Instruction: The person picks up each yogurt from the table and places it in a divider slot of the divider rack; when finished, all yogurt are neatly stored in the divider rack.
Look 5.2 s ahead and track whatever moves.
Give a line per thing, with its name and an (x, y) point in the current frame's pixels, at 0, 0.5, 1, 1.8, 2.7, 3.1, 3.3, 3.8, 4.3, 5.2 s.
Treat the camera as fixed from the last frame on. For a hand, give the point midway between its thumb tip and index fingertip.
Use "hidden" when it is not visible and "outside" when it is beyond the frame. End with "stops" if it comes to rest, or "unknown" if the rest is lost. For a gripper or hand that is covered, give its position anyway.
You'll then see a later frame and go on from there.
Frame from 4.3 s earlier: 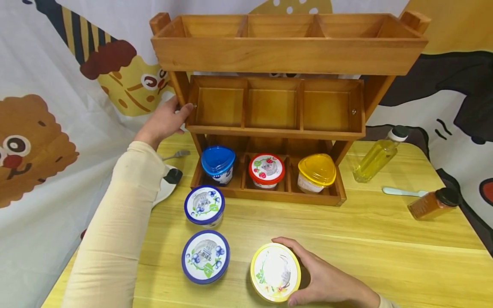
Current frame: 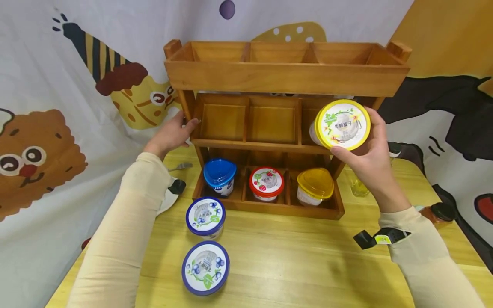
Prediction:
yogurt cup with round yellow-rimmed white lid: (341, 126) (330, 122) stops
right hand: (350, 129) (335, 123) (338, 121) (351, 121) (284, 171) (261, 196) (249, 211) (236, 235) (225, 253) (213, 260)

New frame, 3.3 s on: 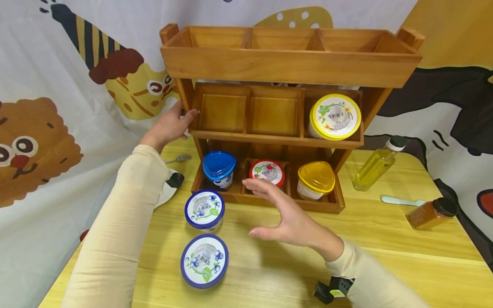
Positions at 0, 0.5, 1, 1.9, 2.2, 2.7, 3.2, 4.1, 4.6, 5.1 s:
blueberry yogurt cup with blue-rimmed white lid: (204, 261) (204, 261) (204, 261) (205, 260) (204, 260) (204, 262) (210, 262) (229, 217) (242, 182) (262, 145)
right hand: (249, 207) (236, 230) (225, 248) (213, 256) (211, 257) (211, 258) (216, 260) (238, 218) (250, 185) (272, 147)

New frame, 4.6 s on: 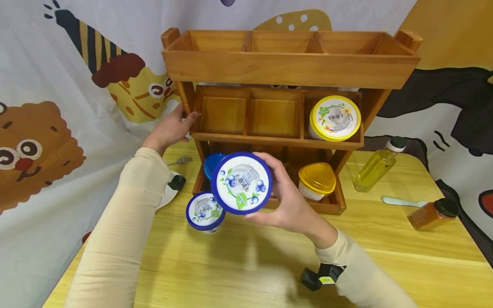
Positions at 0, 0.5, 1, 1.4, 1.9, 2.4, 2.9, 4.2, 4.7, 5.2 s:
blueberry yogurt cup with blue-rimmed white lid: (242, 183) (262, 146) (277, 121) (279, 114) (274, 112) (269, 115) stops
right hand: (250, 186) (272, 148) (285, 124) (285, 119) (280, 115) (275, 115) (279, 115) (247, 159) (232, 179) (224, 195)

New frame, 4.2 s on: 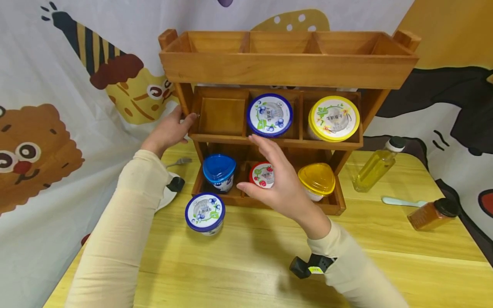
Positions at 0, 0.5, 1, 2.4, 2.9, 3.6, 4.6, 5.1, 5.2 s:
blueberry yogurt cup with blue-rimmed white lid: (205, 213) (205, 213) (205, 213) (205, 213) (204, 213) (208, 211) (213, 178) (209, 156) (210, 151)
right hand: (246, 161) (231, 181) (223, 196) (213, 211) (209, 212) (212, 210) (220, 178) (218, 154) (218, 150)

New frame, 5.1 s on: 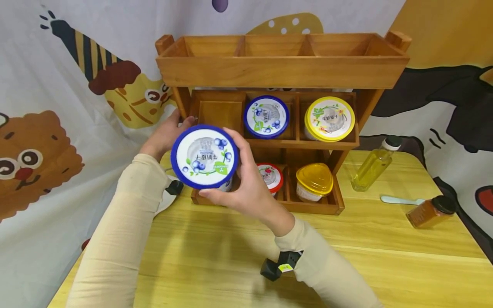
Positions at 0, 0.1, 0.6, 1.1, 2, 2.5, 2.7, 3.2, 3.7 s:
blueberry yogurt cup with blue-rimmed white lid: (205, 158) (206, 153) (208, 124) (209, 115) stops
right hand: (214, 156) (215, 151) (214, 126) (214, 118) (215, 113) (215, 113) (213, 110) (211, 113) (239, 123)

